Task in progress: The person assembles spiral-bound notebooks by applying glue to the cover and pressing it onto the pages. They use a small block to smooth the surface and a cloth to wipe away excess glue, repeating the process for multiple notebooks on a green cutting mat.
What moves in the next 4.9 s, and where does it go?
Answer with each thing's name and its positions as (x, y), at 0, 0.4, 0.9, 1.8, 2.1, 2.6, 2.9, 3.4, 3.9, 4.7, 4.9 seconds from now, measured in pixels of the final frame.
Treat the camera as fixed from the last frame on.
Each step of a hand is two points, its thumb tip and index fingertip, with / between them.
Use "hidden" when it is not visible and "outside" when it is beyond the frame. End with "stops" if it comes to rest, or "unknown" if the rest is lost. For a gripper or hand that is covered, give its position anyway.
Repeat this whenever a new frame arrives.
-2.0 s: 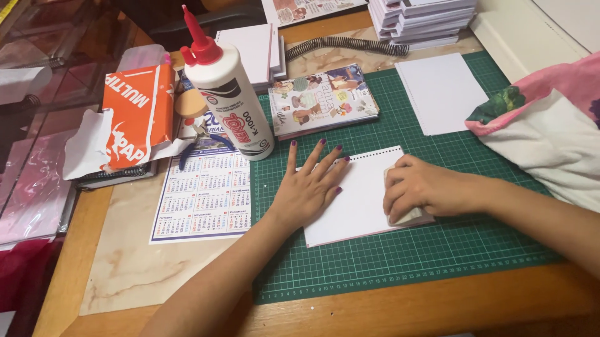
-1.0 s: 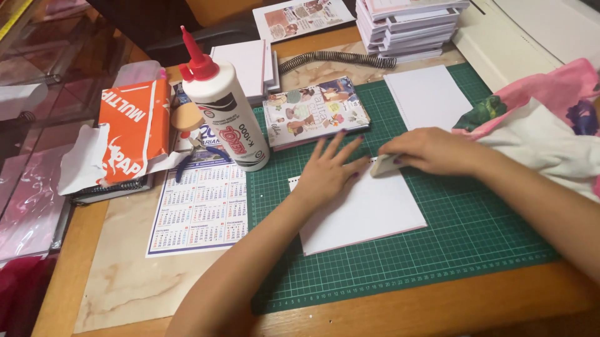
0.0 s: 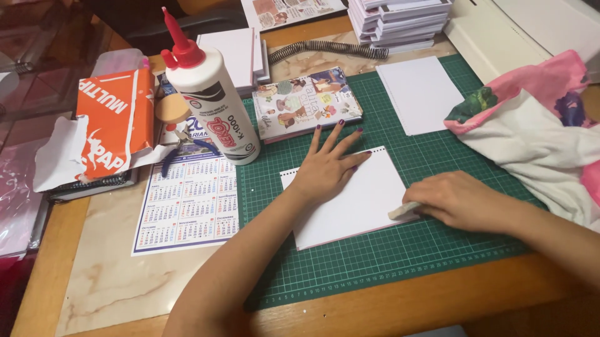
white hole-punched notebook cover: (346, 197) (346, 196) (349, 197) (350, 197) (348, 200) (345, 198) (343, 198) (348, 201) (353, 184) (342, 180) (339, 180)
beige smoothing block: (406, 212) (407, 214) (424, 165) (404, 139) (378, 159) (346, 195) (363, 174) (327, 167) (351, 138) (344, 180) (340, 181)
left hand: (357, 167)/(370, 153) (356, 167)/(370, 154) (364, 168)/(379, 145) (297, 135)/(303, 176) (294, 174)/(304, 161) (295, 186)/(293, 179) (258, 162)/(256, 196) (341, 215)/(335, 196) (348, 196)/(337, 156) (435, 232)/(407, 181) (434, 234)/(406, 181)
right hand: (415, 209)/(413, 207) (419, 210)/(413, 209) (419, 167)/(409, 145) (400, 110)/(368, 133) (371, 164)/(355, 146) (348, 194)/(341, 203) (371, 171)/(353, 175) (337, 162)/(321, 165) (361, 138)/(344, 135) (347, 203)/(351, 196) (340, 207)/(346, 197)

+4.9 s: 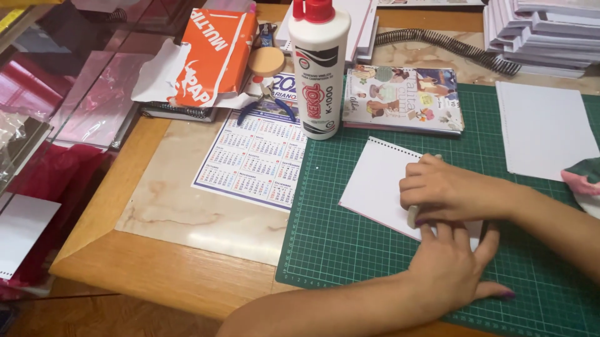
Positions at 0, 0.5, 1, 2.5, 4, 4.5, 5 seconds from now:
white hole-punched notebook cover: (414, 193) (415, 192) (415, 193) (414, 200) (418, 202) (427, 199) (424, 197)
beige smoothing block: (419, 195) (400, 191) (366, 184) (352, 180) (446, 137) (438, 150) (509, 124)
left hand: (507, 294)/(495, 223) (506, 282)/(489, 220) (504, 279)/(484, 224) (447, 252)/(423, 222) (415, 212)/(417, 195) (383, 126)/(371, 162) (379, 143)/(382, 128)
right hand: (408, 222)/(420, 214) (389, 215)/(399, 206) (355, 204)/(366, 192) (340, 199)/(350, 187) (451, 144)/(448, 126) (452, 143)/(461, 129) (510, 114)/(528, 88)

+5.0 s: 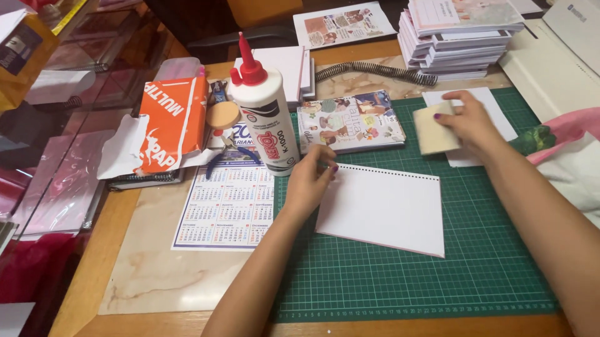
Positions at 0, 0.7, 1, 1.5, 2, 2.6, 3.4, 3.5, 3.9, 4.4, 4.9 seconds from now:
beige smoothing block: (438, 128) (424, 133) stops
pink and white patterned cloth: (567, 159) (567, 159) (591, 182) outside outside (591, 186) (571, 197) (571, 204) (559, 216) (559, 212) (566, 216)
left hand: (333, 170)/(333, 156) (331, 173)/(337, 159) (353, 177)/(357, 175) (480, 177)/(479, 150) (524, 159)/(518, 162) (419, 224)/(433, 192) (412, 233)/(409, 194) (412, 232)/(408, 194) (409, 232)/(409, 190) stops
right hand: (436, 119)/(444, 96) (442, 154)/(441, 151) (531, 162)/(502, 158) (523, 143)/(517, 151) (530, 178)/(527, 181) (518, 158)/(533, 147) (451, 217)/(432, 213) (456, 232)/(436, 230) (442, 250)/(418, 248) (467, 257)/(439, 257) (472, 255)/(454, 266)

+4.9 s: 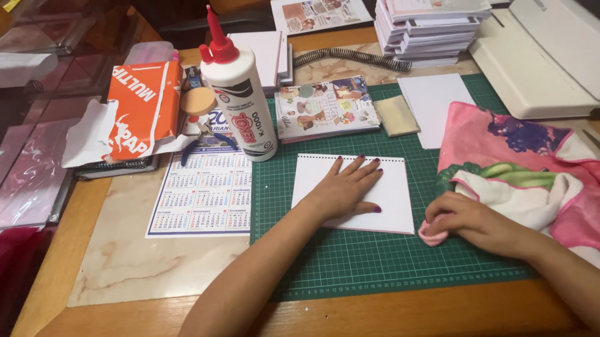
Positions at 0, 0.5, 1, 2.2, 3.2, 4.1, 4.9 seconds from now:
pink and white patterned cloth: (520, 183) (523, 184) (530, 185) (524, 188) (514, 194) (478, 210) (446, 229)
left hand: (380, 209)/(382, 170) (380, 209)/(383, 169) (380, 207)/(383, 168) (478, 176)/(454, 193) (450, 156)/(458, 170) (363, 205)/(376, 178) (334, 198)/(343, 170)
right hand: (439, 226)/(423, 237) (439, 231)/(425, 240) (464, 243)/(464, 262) (479, 121)/(485, 113) (459, 196)/(468, 160) (396, 238)/(380, 228) (360, 235)/(345, 220)

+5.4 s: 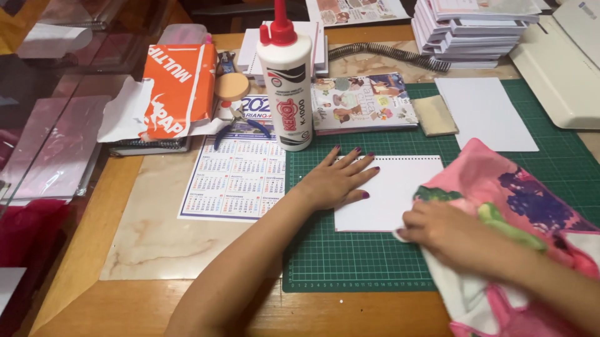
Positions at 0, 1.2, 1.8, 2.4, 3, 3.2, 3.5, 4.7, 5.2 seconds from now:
pink and white patterned cloth: (502, 229) (476, 228) (557, 246) (534, 255) (442, 215) (442, 216) (442, 218) (441, 190) (432, 188)
left hand: (369, 194)/(379, 168) (368, 194)/(378, 169) (368, 194)/(378, 169) (409, 256)/(416, 225) (414, 260)/(417, 228) (415, 261)/(420, 229) (415, 261)/(424, 228) (398, 257)/(396, 222) (397, 256)/(396, 228)
right hand: (422, 238)/(397, 235) (387, 237)/(370, 234) (487, 240)/(461, 234) (476, 218)/(447, 201) (348, 229)/(347, 232) (354, 230)/(355, 239) (355, 229)/(349, 239) (352, 165)/(339, 161) (346, 159)/(331, 152)

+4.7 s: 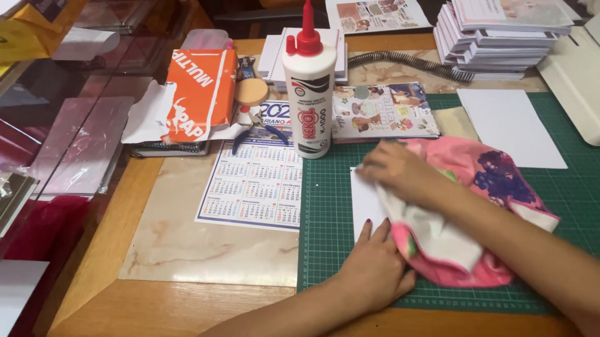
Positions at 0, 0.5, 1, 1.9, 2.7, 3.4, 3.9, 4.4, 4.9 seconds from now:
white hole-punched notebook cover: (406, 205) (407, 207) (407, 208) (404, 236) stops
pink and white patterned cloth: (464, 206) (454, 203) (470, 219) (517, 189) (498, 194) (530, 201) (558, 210) (565, 211) (572, 212)
left hand: (417, 273)/(416, 236) (417, 272)/(415, 242) (372, 212)/(363, 174) (354, 224)/(361, 179) (359, 230)/(359, 184) (359, 231)/(359, 184) (353, 228)/(362, 182) stops
right hand: (371, 176)/(358, 171) (365, 169)/(350, 161) (420, 167)/(405, 164) (423, 168)/(417, 162) (396, 178)/(386, 182) (440, 207)/(427, 207) (485, 214)/(465, 214) (486, 219)/(462, 219) (499, 214)/(483, 212)

